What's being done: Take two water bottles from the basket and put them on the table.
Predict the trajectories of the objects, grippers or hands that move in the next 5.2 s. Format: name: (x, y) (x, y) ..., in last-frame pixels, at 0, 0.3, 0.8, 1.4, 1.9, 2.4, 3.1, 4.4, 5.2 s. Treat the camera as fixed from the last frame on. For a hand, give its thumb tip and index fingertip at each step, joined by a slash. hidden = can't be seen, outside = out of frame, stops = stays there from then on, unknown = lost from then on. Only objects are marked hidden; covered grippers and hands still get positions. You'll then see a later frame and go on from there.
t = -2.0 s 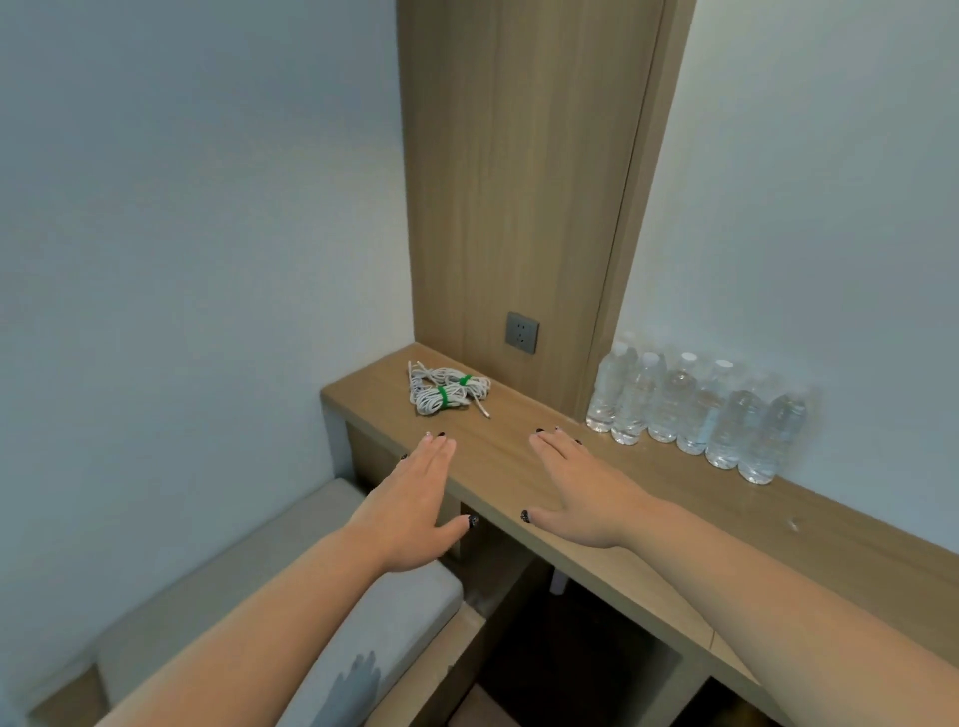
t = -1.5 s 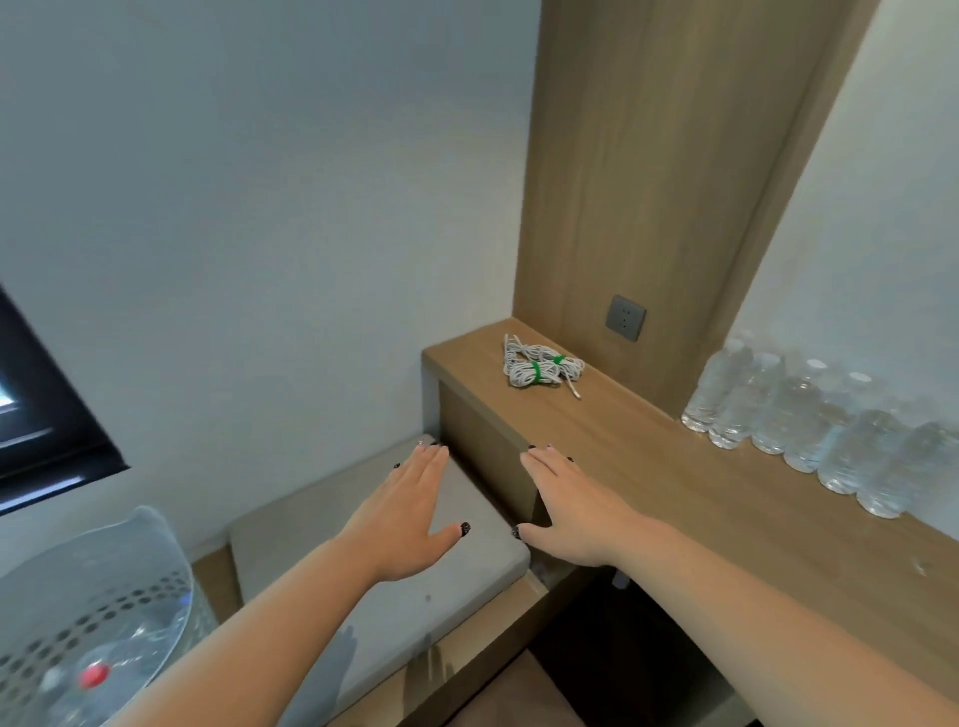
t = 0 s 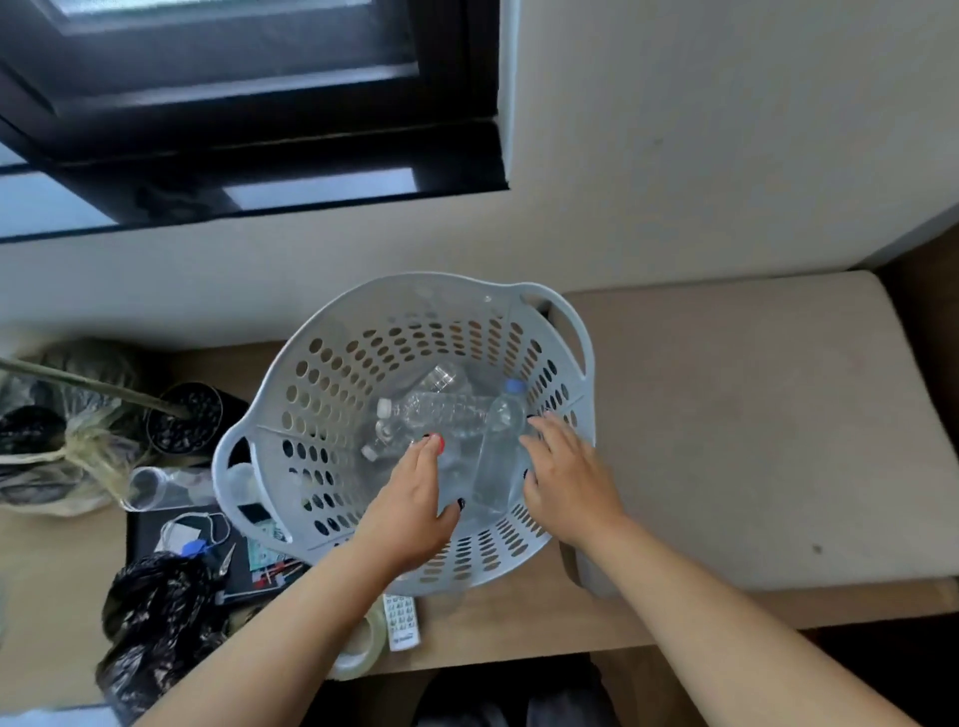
clear water bottle with blue cap: (499, 447) (499, 447) (512, 437) (475, 406) (505, 402) (504, 404) (498, 413) hidden hidden
ribbed water bottle with white cap: (435, 411) (435, 411) (435, 411) (435, 411) (435, 411) (442, 424) (449, 436) hidden hidden
left hand: (461, 491)/(437, 428) (483, 460)/(484, 417) (521, 452)/(484, 433) (503, 419)/(490, 418) (417, 411)/(400, 384) (433, 459)/(405, 444) (432, 425)/(435, 444) outside unknown
right hand: (533, 478)/(527, 436) (534, 482)/(533, 449) (541, 468)/(539, 450) (503, 466)/(542, 424) (508, 455)/(551, 430) (509, 460)/(552, 431) (502, 467)/(541, 440) outside unknown

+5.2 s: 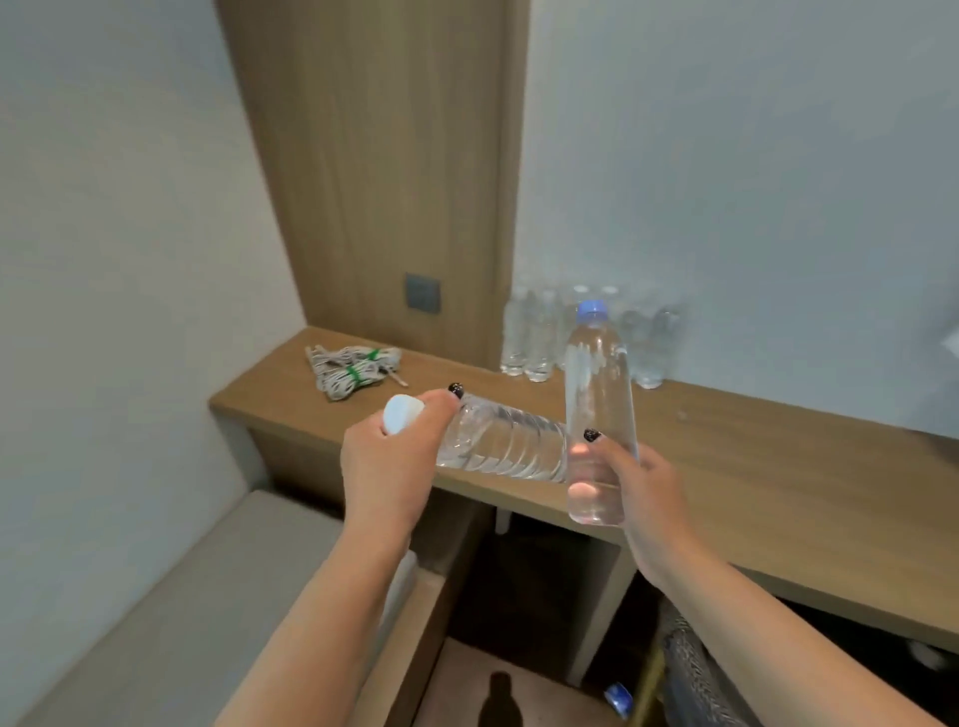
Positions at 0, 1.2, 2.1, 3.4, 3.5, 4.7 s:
clear water bottle with blue cap: (599, 415) (591, 341) (571, 341) stops
ribbed water bottle with white cap: (487, 438) (514, 337) (526, 330) (550, 312) (558, 321) (599, 353)
left hand: (450, 397)/(442, 426) (525, 307)/(520, 318) (536, 319)/(529, 327) (566, 283)/(565, 287) (579, 282)/(577, 286) (570, 344)/(571, 298)
right hand: (588, 439)/(580, 441) (570, 358)/(583, 357) (561, 362)/(576, 350) (547, 350)/(558, 330) (550, 344)/(558, 326) (581, 355)/(594, 347)

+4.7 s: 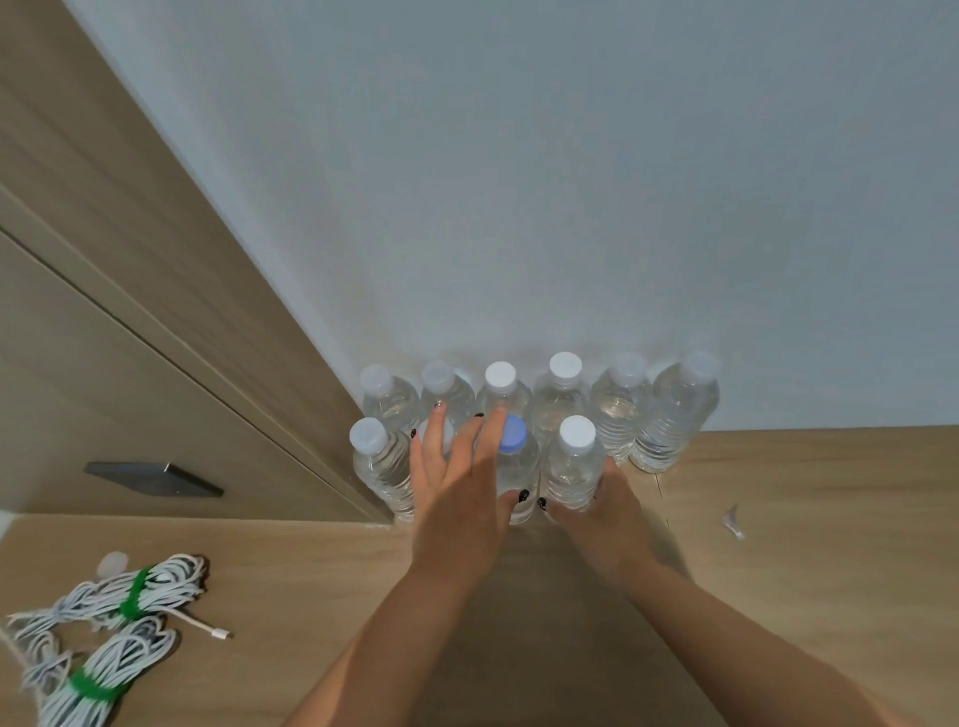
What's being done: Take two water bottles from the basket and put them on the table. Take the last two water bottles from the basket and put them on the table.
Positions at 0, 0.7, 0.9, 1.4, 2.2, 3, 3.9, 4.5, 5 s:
left hand: (515, 499)/(492, 409) (507, 503)/(492, 407) (512, 498)/(485, 398) (490, 561)/(433, 426) outside unknown
right hand: (540, 500)/(561, 470) (540, 507)/(563, 454) (566, 509)/(603, 407) (582, 571)/(592, 445) outside unknown

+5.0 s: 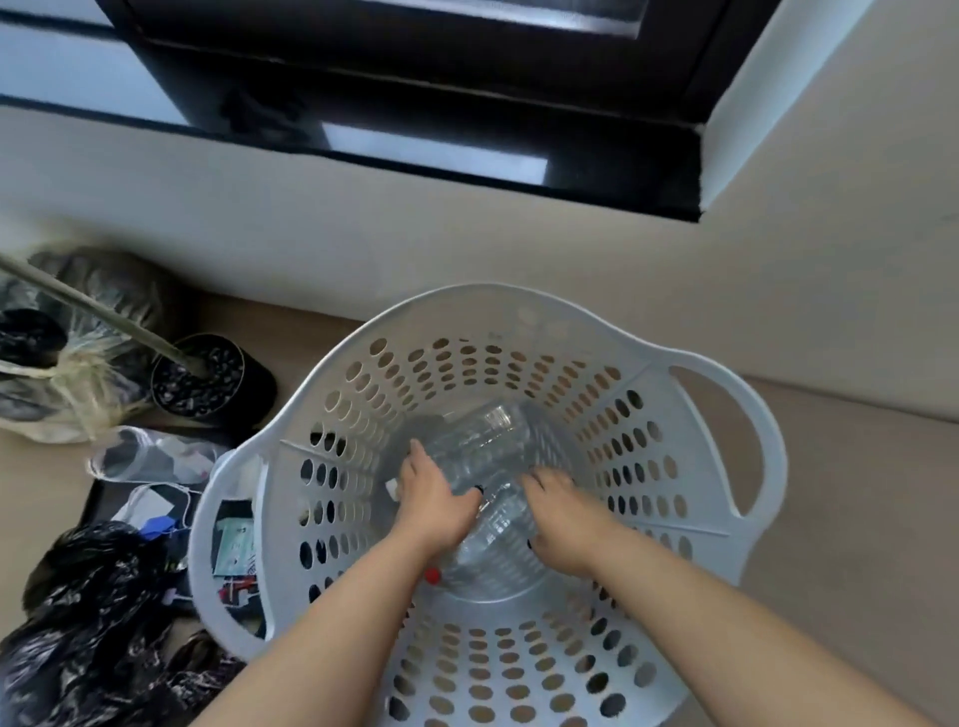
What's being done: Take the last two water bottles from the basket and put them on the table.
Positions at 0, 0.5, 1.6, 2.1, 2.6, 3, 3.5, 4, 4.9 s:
ribbed water bottle with white cap: (465, 447) (463, 443) (514, 488) (720, 700) hidden hidden hidden hidden hidden
clear water bottle with red cap: (484, 532) (472, 515) (539, 614) outside hidden hidden hidden hidden hidden
left hand: (478, 481)/(409, 432) (446, 501)/(419, 440) (528, 507)/(483, 543) outside unknown
right hand: (535, 529)/(523, 473) (513, 531)/(473, 472) (505, 611)/(530, 605) outside unknown

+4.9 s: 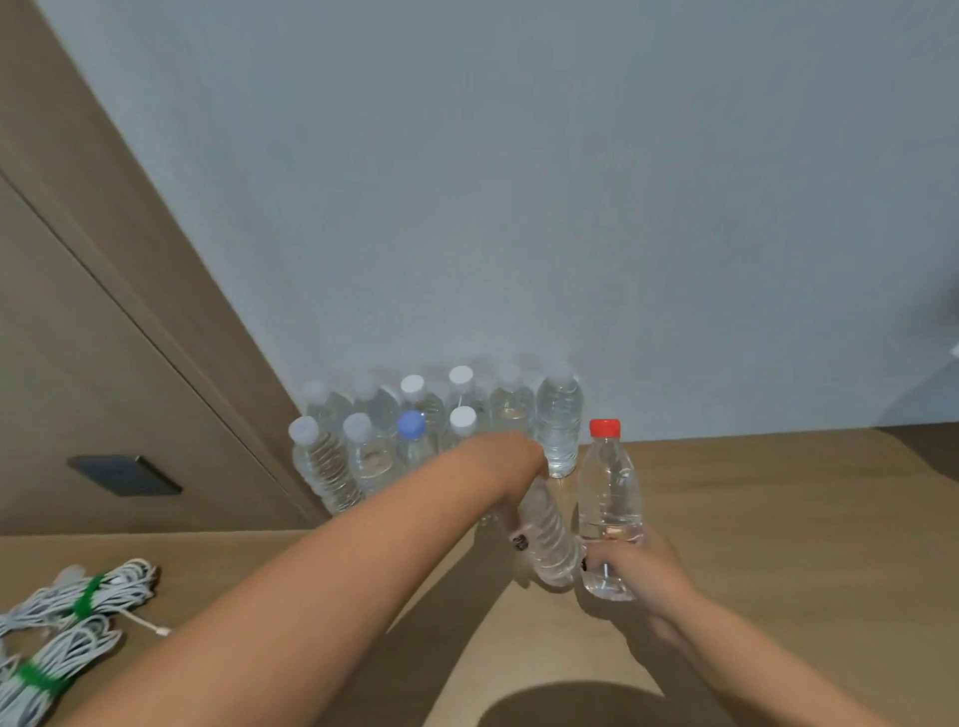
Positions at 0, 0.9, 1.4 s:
ribbed water bottle with white cap: (542, 525) (529, 456) (529, 451)
clear water bottle with red cap: (608, 510) (580, 470) (566, 477)
left hand: (513, 532)/(543, 470) (529, 445)/(526, 420) (525, 434)/(527, 410)
right hand: (596, 574)/(583, 552) (561, 499)/(570, 477) (553, 491)/(557, 479)

